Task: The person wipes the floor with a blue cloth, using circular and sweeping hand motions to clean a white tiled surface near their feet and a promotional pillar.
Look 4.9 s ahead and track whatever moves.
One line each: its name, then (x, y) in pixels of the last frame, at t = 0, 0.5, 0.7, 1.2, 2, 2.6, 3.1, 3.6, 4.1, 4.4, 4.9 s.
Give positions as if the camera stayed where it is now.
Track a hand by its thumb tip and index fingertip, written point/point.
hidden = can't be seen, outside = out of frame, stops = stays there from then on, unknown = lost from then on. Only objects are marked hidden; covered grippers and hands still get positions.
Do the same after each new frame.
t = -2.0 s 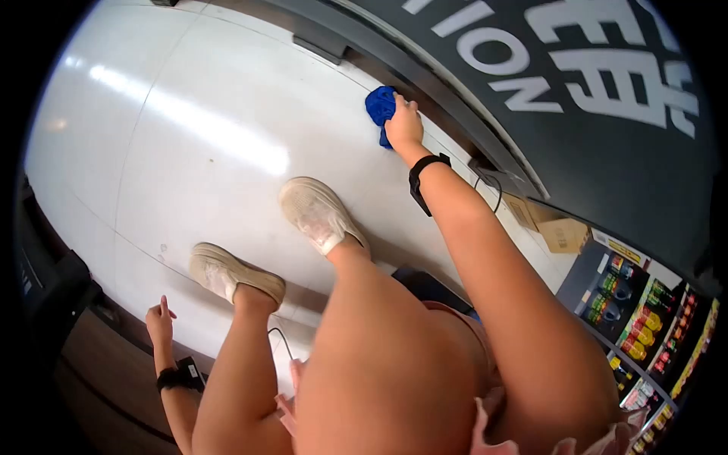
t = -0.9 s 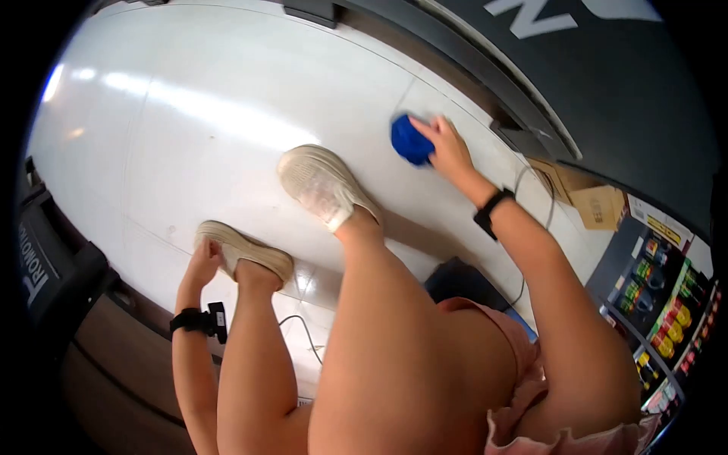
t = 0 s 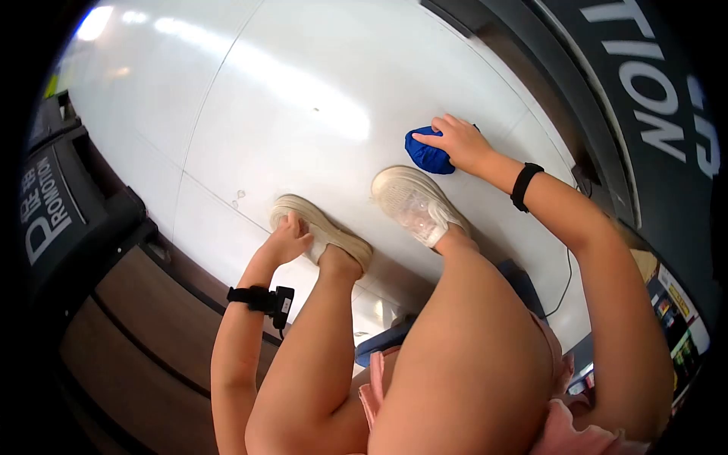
blue cloth: (430, 150) (399, 135) (374, 137) (228, 162) (424, 91) (375, 156) (490, 77) (405, 136) (500, 101) (388, 116) (359, 52)
left hand: (309, 233)/(297, 224) (305, 232)/(295, 222) (304, 232)/(299, 221) (304, 230)/(299, 220) (303, 227)/(298, 217) (316, 228)/(312, 217) (310, 230)/(308, 219) (310, 234)/(310, 221) (301, 219)/(306, 222) (296, 212)/(303, 224) (298, 209)/(305, 224)
right hand: (449, 142)/(416, 134) (408, 123)/(378, 126) (394, 124)/(354, 126) (232, 151)/(220, 149) (430, 85)/(402, 60) (395, 151)/(359, 141) (498, 75)/(490, 43) (431, 142)/(391, 121) (518, 110)/(497, 73) (413, 120)/(374, 100) (371, 56)/(353, 28)

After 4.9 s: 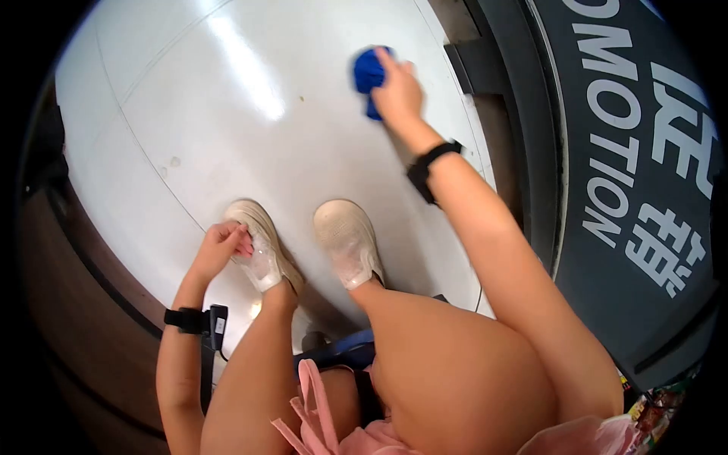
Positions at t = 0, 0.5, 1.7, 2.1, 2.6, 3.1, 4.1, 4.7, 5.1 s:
blue cloth: (371, 77) (483, 171) (449, 162) (461, 178) (324, 155) (212, 170) (191, 221) (141, 168) (178, 186)
left hand: (244, 223)/(247, 243) (239, 226)/(245, 244) (238, 237)/(242, 264) (238, 243)/(242, 265) (277, 255)/(269, 206) (242, 194)/(251, 172) (213, 228)/(195, 216) (153, 161)/(136, 156) (191, 191)/(174, 177)
right hand: (379, 87)/(380, 51) (489, 178)/(503, 152) (455, 172)/(463, 148) (468, 186)/(477, 166) (341, 157)/(306, 123) (218, 175)/(216, 140) (299, 183)/(294, 180) (312, 151)/(304, 154) (318, 167)/(308, 171)

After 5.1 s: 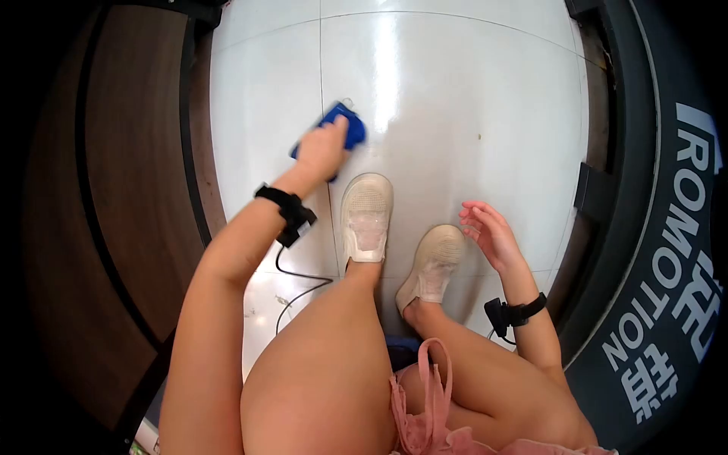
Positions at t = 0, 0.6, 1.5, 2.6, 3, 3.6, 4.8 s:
blue cloth: (336, 134) (260, 91) (382, 164) (313, 212) (291, 212) (341, 248) (270, 221)
left hand: (345, 147)/(338, 124) (267, 85)/(250, 79) (388, 166)/(372, 148) (309, 232)/(299, 209) (288, 219)/(271, 205) (337, 263)/(338, 249) (270, 233)/(256, 220)
right hand: (477, 206)/(466, 203) (493, 190)/(481, 187) (492, 249)/(481, 243) (504, 267)/(495, 261) (494, 273)/(490, 261) (495, 280)/(490, 269) (496, 277)/(490, 269)

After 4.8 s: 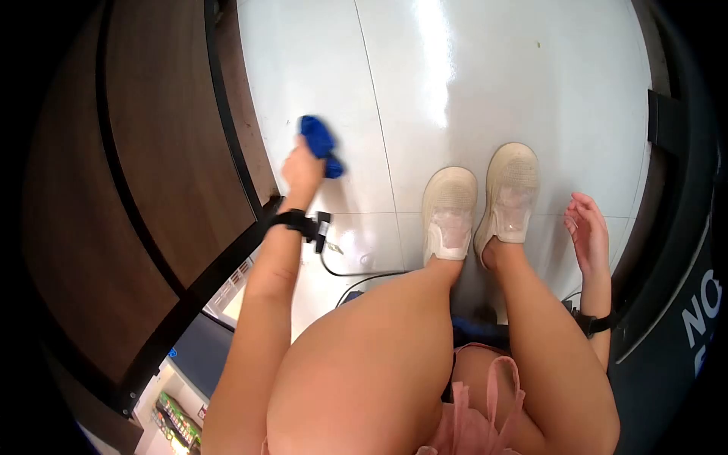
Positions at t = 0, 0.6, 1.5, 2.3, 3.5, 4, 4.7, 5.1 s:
blue cloth: (320, 144) (405, 142) (266, 131) (369, 67) (368, 227) (296, 179) (292, 106) (276, 135)
left hand: (320, 158)/(303, 144) (404, 162)/(395, 137) (267, 130)/(249, 124) (355, 75)/(352, 56) (356, 230)/(354, 224) (295, 184)/(278, 175) (282, 107)/(282, 94) (277, 149)/(268, 141)
right hand: (581, 203)/(574, 193) (581, 210)/(574, 201) (585, 216)/(578, 208) (572, 214)/(566, 205) (562, 253)/(567, 234) (558, 247)/(557, 232) (563, 230)/(561, 217) (565, 240)/(563, 230)

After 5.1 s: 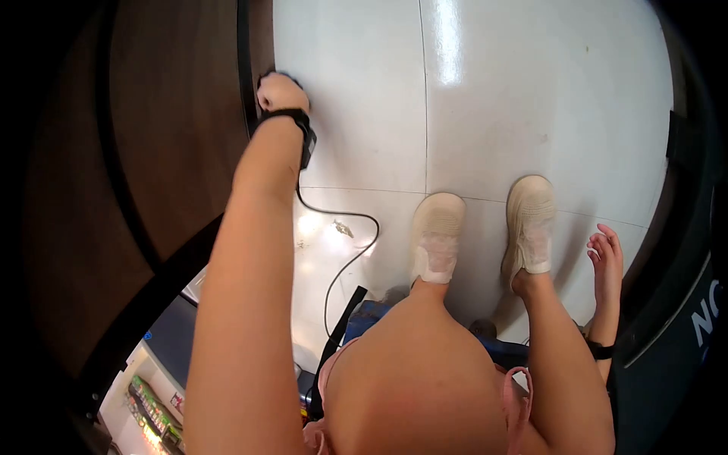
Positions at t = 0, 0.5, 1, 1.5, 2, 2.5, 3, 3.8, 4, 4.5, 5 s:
blue cloth: (290, 82) (290, 135) (429, 142) (600, 222) (631, 273) (617, 300) (623, 314) (584, 255) (574, 245) (581, 235) (573, 234)
left hand: (288, 98)/(279, 88) (284, 136)/(279, 124) (396, 165)/(428, 140) (590, 276)/(622, 273) (403, 218)/(415, 213) (417, 226)/(402, 223) (530, 292)/(573, 255) (545, 248)/(541, 239) (539, 233)/(542, 228) (502, 167)/(517, 186) (546, 211)/(556, 216)
right hand: (602, 232)/(598, 223) (607, 231)/(601, 221) (572, 247)/(567, 224) (623, 247)/(609, 219) (646, 281)/(645, 277) (613, 316)/(626, 304) (633, 339)/(644, 308) (580, 292)/(595, 267) (573, 277)/(587, 253) (598, 275)/(604, 250) (593, 251)/(588, 230)

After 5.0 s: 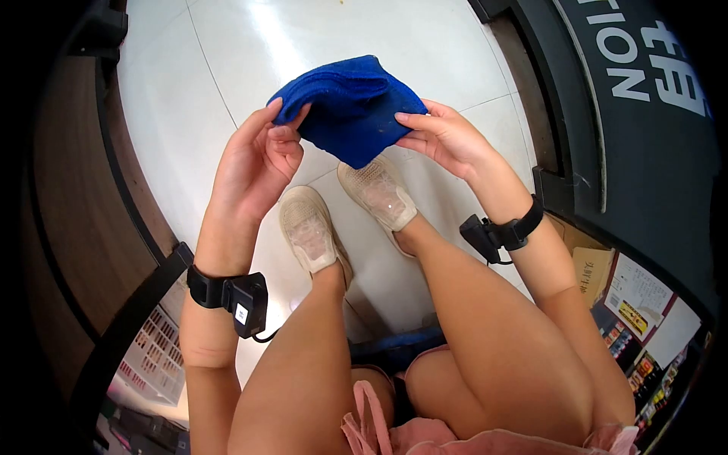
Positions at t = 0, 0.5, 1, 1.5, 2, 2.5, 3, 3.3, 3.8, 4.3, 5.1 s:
blue cloth: (348, 107) (356, 95) (397, 84) (365, 79) (326, 73) (332, 113) (332, 119) (325, 122) (319, 90) (333, 100) (408, 192)
left hand: (272, 99)/(296, 99) (242, 121)/(256, 114) (334, 108)/(323, 78) (316, 80)/(315, 52) (274, 108)/(279, 91) (289, 109)/(285, 95) (293, 116)/(284, 120) (293, 113)/(279, 118) (320, 127)/(323, 109) (332, 180)/(346, 166) (290, 216)/(283, 248)
right hand: (400, 110)/(391, 105) (396, 85)/(390, 73) (427, 77)/(416, 65) (417, 71)/(393, 61) (406, 87)/(387, 81) (383, 103)/(381, 93) (372, 107)/(389, 107) (355, 112)/(375, 107) (360, 68)/(337, 88) (328, 94)/(337, 81) (423, 207)/(410, 180)

